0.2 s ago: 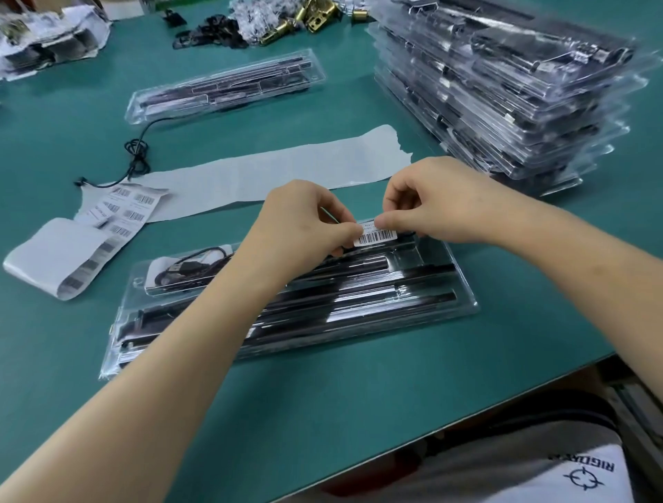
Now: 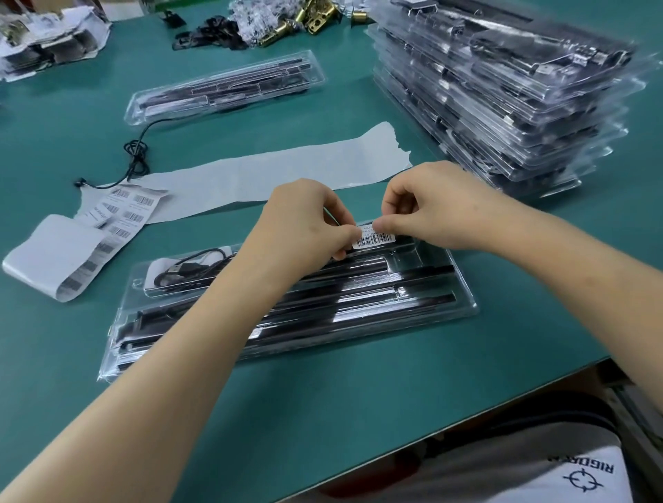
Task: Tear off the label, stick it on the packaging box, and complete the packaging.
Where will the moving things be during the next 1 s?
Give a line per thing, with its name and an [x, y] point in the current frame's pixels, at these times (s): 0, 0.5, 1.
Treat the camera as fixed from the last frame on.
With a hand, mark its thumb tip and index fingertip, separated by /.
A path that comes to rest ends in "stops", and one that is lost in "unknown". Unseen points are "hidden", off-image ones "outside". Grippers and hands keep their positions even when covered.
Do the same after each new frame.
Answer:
small white barcode label: [374, 235] [368, 238] [360, 239]
left hand: [356, 231]/[352, 238] [354, 229]/[338, 208] [333, 279]/[339, 235]
right hand: [370, 226]/[392, 227] [380, 229]/[395, 200] [374, 269]/[368, 237]

